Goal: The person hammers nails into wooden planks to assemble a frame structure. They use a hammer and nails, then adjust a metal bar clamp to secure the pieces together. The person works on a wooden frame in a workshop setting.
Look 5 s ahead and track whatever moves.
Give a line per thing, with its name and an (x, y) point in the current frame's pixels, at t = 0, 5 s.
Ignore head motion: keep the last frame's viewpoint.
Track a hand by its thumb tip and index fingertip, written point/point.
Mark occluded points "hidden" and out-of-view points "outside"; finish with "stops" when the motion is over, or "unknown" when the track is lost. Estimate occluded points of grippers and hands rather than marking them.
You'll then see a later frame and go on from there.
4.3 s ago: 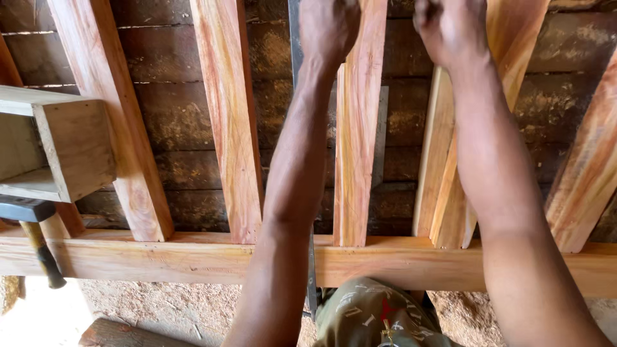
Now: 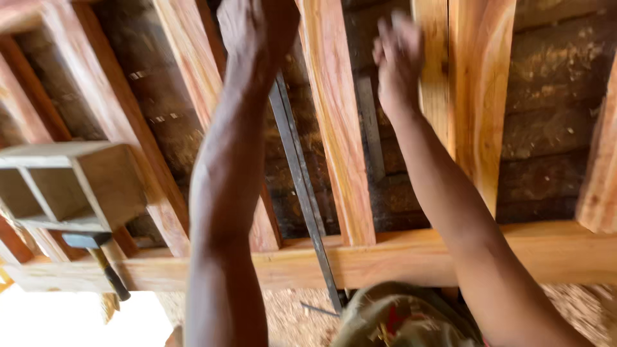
left hand: (271, 1)/(271, 7) outside
right hand: (388, 36)/(394, 13) (328, 8)/outside

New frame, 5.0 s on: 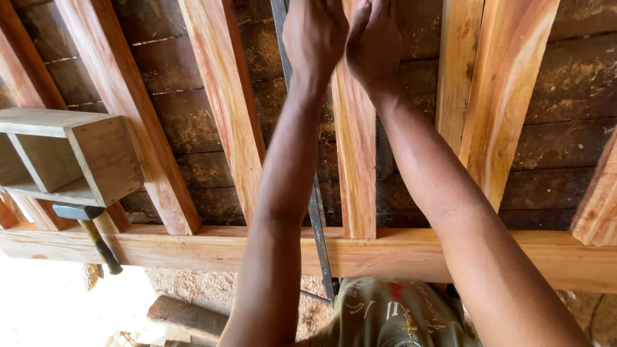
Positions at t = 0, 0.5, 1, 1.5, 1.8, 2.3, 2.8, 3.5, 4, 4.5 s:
claw hammer with dark handle: hidden hidden hidden (333, 159) (339, 214) (362, 268) (330, 270) (241, 261) (228, 265) (228, 265)
long metal bar clamp: (316, 207) (316, 207) (316, 207) (316, 207) (316, 207) (316, 207) (316, 207) (316, 207) (335, 269) (332, 268)
right hand: outside outside (365, 12)/outside (443, 228)/(482, 208) (469, 248)/(513, 229) (473, 244)/(527, 219) (478, 234)/(540, 209) (395, 279)/(409, 263) (345, 275)/(347, 271) (348, 278)/(350, 274)

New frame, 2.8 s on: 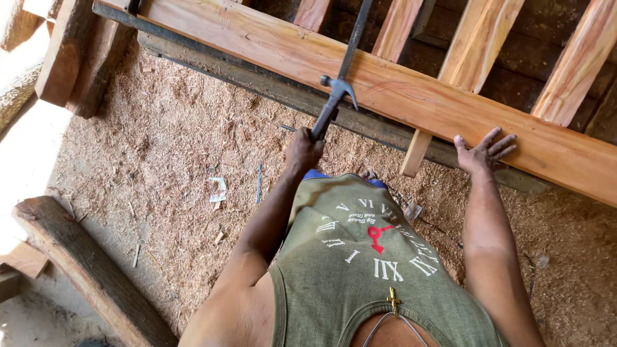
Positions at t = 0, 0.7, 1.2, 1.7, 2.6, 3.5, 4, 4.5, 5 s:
claw hammer with dark handle: (329, 108) (266, 50) (252, 51) stops
long metal bar clamp: (355, 40) (355, 40) (339, 103) (338, 99) (348, 96) (361, 97) (369, 116) (364, 118) (335, 106)
left hand: (318, 142)/(310, 137) (242, 49)/(239, 33) (299, 152)/(300, 136) (315, 148)/(309, 146) (301, 157)/(303, 158) (311, 171)/(309, 168) (326, 184)/(334, 177) (346, 181)/(350, 160) (284, 152)/(282, 146)
right hand: (452, 135)/(499, 127) (373, 155)/(388, 150) (326, 147)/(326, 154) (328, 151)/(328, 156) (322, 156)/(329, 160) (316, 173)/(320, 174) (324, 181)/(329, 179) (341, 166)/(339, 167) (331, 148)/(321, 145)

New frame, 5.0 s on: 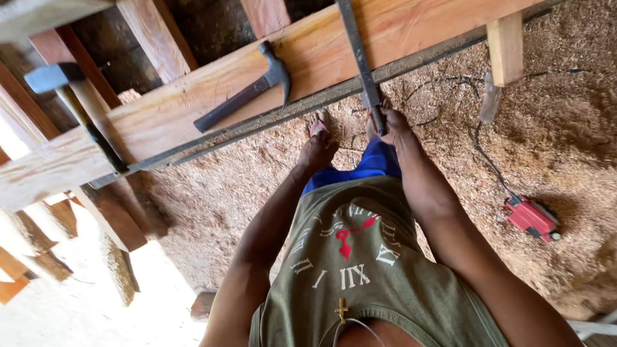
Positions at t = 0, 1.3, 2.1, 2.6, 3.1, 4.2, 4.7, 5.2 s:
long metal bar clamp: (361, 60) (340, 5) outside (355, 19) (348, 26) (357, 39) (359, 49) (370, 55)
left hand: (340, 142)/(331, 136) (362, 141)/(350, 132) (428, 86)/(435, 82) (360, 142)/(366, 154) (367, 104)/(348, 100) (342, 141)/(343, 143) (397, 86)/(400, 86) (377, 139)/(382, 138)
right hand: (382, 99)/(369, 105) (358, 123)/(357, 131) (437, 134)/(436, 129) (497, 147)/(495, 150) (544, 114)/(539, 113) (526, 111)/(522, 112) (535, 110)/(529, 110) (542, 100)/(538, 101)

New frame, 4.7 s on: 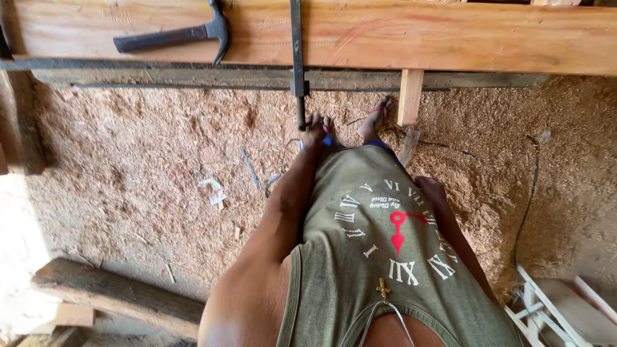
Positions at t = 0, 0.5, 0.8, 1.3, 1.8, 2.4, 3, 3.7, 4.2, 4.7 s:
long metal bar clamp: (298, 53) (301, 58) (299, 64) (298, 64) (302, 22) stops
left hand: (325, 104)/(328, 107) (293, 140)/(298, 142) (261, 125)/(262, 124) (314, 113)/(283, 98) (330, 147)/(317, 141) (354, 63)/(348, 60) outside outside unknown
right hand: (420, 166)/(417, 166) (426, 161)/(424, 162) (422, 165)/(420, 167) (413, 175)/(410, 176) (443, 147)/(437, 151) (578, 81)/(543, 91) (526, 121)/(519, 138) (517, 96)/(510, 100) (494, 110)/(488, 116) (492, 117)/(485, 122)

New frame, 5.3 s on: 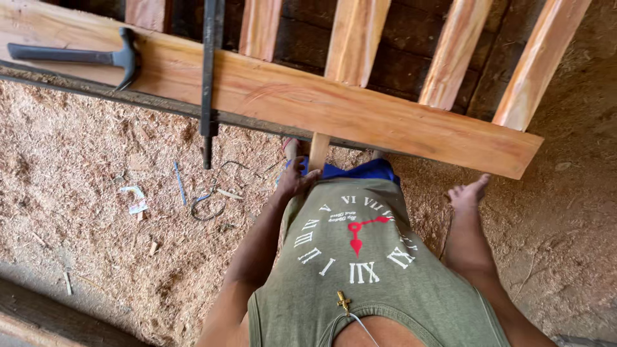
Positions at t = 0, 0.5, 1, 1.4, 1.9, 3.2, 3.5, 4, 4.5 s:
long metal bar clamp: (208, 72) (208, 72) (208, 72) (208, 72) (208, 72) (208, 72) (205, 90) (247, 65) (247, 62)
narrow wooden support stick: (318, 152) (310, 145) (321, 141) (413, 56) (469, 43) (493, 18) stops
slatted wooden frame: (258, 77) (336, 101) (343, 90) (348, 99) (354, 97) (357, 83) (358, 91) stops
left hand: (320, 174)/(302, 158) (317, 154)/(291, 154) (319, 151)/(300, 137) (372, 182)/(358, 165) (408, 169)/(393, 152) (241, 143)/(205, 152) (226, 112)/(194, 104) (264, 118)/(248, 119) (268, 126)/(251, 128)
right hand: (490, 173)/(475, 185) (527, 136)/(504, 135) (531, 119)/(501, 122) (533, 121)/(498, 126) (528, 122)/(493, 126) (505, 128)/(527, 139) (473, 141)/(515, 147) (385, 67)/(409, 37) (241, 10)/outside

